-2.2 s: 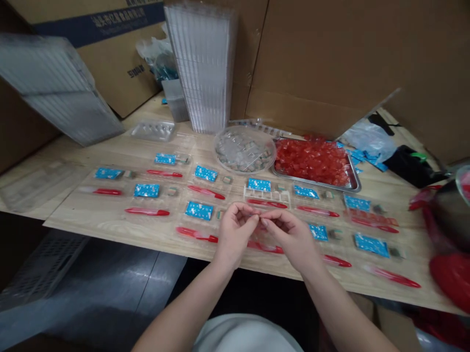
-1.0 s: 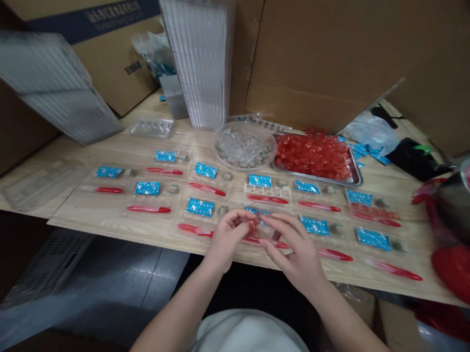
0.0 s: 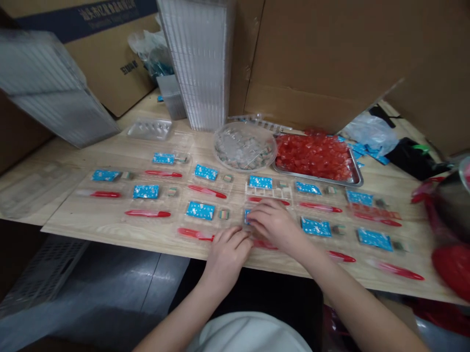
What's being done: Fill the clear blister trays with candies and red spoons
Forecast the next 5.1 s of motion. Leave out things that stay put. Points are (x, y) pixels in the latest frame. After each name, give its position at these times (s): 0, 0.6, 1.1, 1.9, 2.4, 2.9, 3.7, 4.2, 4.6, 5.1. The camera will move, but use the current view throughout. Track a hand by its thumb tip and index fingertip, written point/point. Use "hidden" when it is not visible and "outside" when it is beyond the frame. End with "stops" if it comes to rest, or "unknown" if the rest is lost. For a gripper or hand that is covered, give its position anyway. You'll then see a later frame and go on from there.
clear compartment tray with red candies: hidden (311, 226) (415, 264) (394, 258) (420, 261) stops
clear compartment tray: hidden hidden hidden hidden hidden (243, 145) (263, 214) (271, 213) (273, 215) (276, 217)
red wrapped candy: hidden hidden hidden hidden hidden hidden hidden (323, 158) (286, 201) (276, 217)
left hand: (249, 248)/(254, 246) (270, 235)/(275, 239) (343, 260)/(347, 250) (313, 265)/(324, 264) (285, 252)/(298, 252) (247, 232)/(258, 227) (249, 212)/(240, 204) (270, 209)/(278, 200) (282, 200)/(279, 196) (277, 213)/(275, 212)
right hand: (250, 220)/(248, 220) (346, 242)/(341, 220) outside/(448, 281) (391, 257)/(397, 241) (349, 203)/(345, 196) (278, 135)/(279, 140) (301, 233)/(293, 225) (319, 158)/(318, 155) (296, 198)/(290, 186) (319, 162)/(313, 156)

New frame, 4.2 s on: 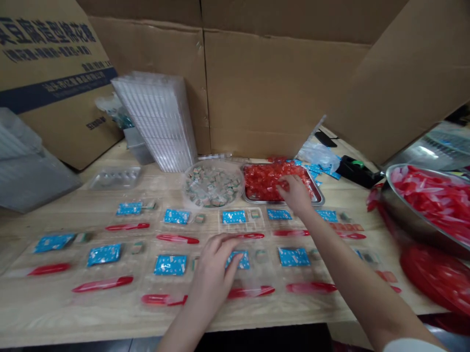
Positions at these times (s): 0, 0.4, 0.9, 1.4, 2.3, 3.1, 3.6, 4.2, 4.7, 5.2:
red wrapped candy: (282, 186) (251, 240) (244, 260) (256, 238) (273, 273) (321, 274) (312, 285) (309, 294) (294, 283) (290, 280)
left hand: (238, 251)/(244, 240) (245, 241)/(245, 235) (243, 256)/(244, 253) (254, 246)/(252, 235) (269, 268)/(264, 269) (289, 286)/(289, 270) (306, 299)/(307, 289) (297, 291)/(301, 298) (286, 282)/(292, 291) (255, 265)/(255, 279)
right hand: (279, 187)/(278, 184) (260, 234)/(253, 223) (281, 188)/(276, 184) (262, 241)/(257, 234) (281, 275)/(276, 268) (322, 281)/(318, 268) (313, 292)/(312, 273) (318, 284)/(311, 293) (298, 289)/(292, 278) (297, 276)/(286, 277)

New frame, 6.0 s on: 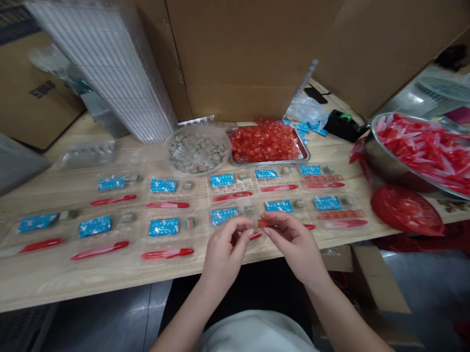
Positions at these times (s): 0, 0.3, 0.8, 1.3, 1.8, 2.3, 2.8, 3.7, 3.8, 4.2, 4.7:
red wrapped candy: (264, 223) (259, 224) (258, 226) (261, 227) (261, 225) (263, 215) (250, 208) (248, 204) stops
red wrapped candy: hidden hidden hidden hidden hidden hidden hidden (234, 223) (238, 222) (249, 225) (258, 201)
left hand: (250, 232)/(255, 226) (255, 233)/(260, 228) (255, 226)/(259, 228) (257, 227)/(262, 228) (257, 228)/(262, 226) (236, 240)/(241, 236) (236, 237)/(240, 235) (197, 217)/(196, 213) (184, 228)/(182, 224) (243, 230)/(244, 224) (259, 204)/(256, 207)
right hand: (266, 229)/(265, 215) (266, 231)/(264, 213) (264, 232)/(258, 223) (265, 231)/(257, 221) (264, 231)/(262, 212) (268, 221)/(260, 209) (249, 207)/(245, 211) (237, 227)/(236, 222) (239, 227)/(239, 222) (251, 226)/(251, 223) (274, 217)/(272, 212)

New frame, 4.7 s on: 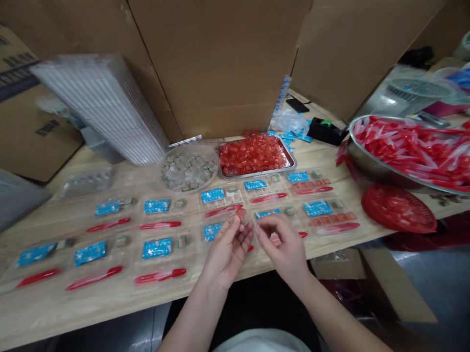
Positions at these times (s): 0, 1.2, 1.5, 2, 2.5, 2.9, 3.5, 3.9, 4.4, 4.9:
red wrapped candy: (241, 214) (242, 229) (250, 242) (232, 220) stops
red wrapped candy: hidden hidden hidden hidden hidden (230, 184) (214, 217) (218, 226) stops
left hand: (241, 217)/(240, 221) (243, 232)/(237, 236) (247, 242)/(241, 247) (218, 262)/(226, 258) (217, 259)/(223, 258) (218, 258)/(223, 258) (217, 258)/(219, 261) stops
right hand: (255, 229)/(254, 224) (395, 201)/(394, 197) (262, 245)/(251, 237) (228, 221)/(226, 221) (238, 167)/(240, 165) (231, 184)/(230, 184) (218, 220)/(204, 216) (219, 226)/(211, 222) (220, 227)/(209, 222) (222, 204)/(221, 205)

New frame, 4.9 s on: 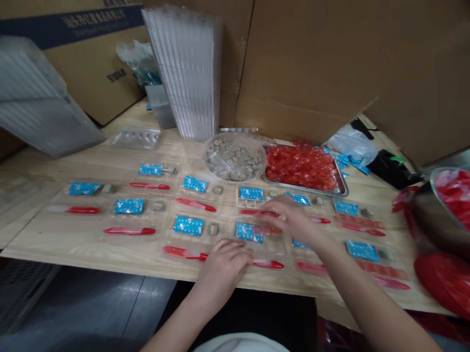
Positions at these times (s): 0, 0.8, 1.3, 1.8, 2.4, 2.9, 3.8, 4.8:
red wrapped candy: hidden hidden hidden hidden (283, 173) (276, 186) (262, 201) (268, 212)
left hand: (251, 260)/(254, 265) (250, 264)/(253, 266) (250, 263)/(252, 266) (251, 261)/(254, 264) (252, 263)/(256, 265) (271, 196)/(270, 176) (257, 197)/(265, 197) (264, 212)/(261, 211)
right hand: (267, 208)/(264, 208) (250, 223)/(252, 230) (247, 233)/(244, 234) (283, 175)/(278, 175) (280, 172)/(279, 172) (285, 180)/(280, 178) (283, 180)/(276, 169) (271, 220)/(268, 213)

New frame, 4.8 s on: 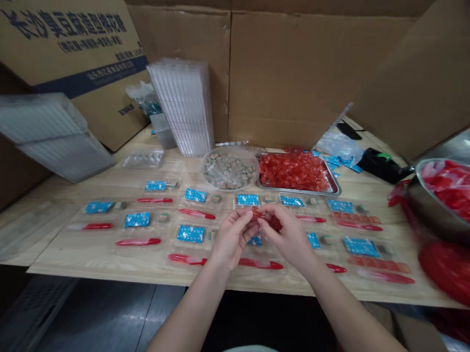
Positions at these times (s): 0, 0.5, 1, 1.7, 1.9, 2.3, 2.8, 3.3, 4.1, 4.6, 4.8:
red wrapped candy: (257, 213) (261, 214) (259, 221) (299, 242) (300, 242) (302, 243) (459, 260) hidden hidden hidden hidden
red wrapped candy: (274, 223) (279, 226) (288, 233) (320, 256) (323, 256) (323, 258) (330, 253) (337, 248) (256, 228) (237, 237) (236, 237)
left hand: (253, 213)/(252, 213) (260, 219)/(256, 211) (259, 219)/(255, 216) (298, 242)/(296, 243) (297, 237)/(300, 243) (296, 236)/(297, 242) (292, 243)/(290, 243) (286, 237)/(288, 242) (225, 256)/(230, 252) (231, 267)/(243, 263) (231, 266)/(240, 259)
right hand: (261, 220)/(258, 214) (264, 221)/(262, 219) (270, 231)/(266, 211) (300, 248)/(296, 242) (304, 248)/(300, 242) (302, 249)/(300, 245) (444, 257)/(440, 262) (355, 243)/(335, 236) (252, 231)/(251, 223) (235, 241)/(234, 238) (236, 241)/(234, 236)

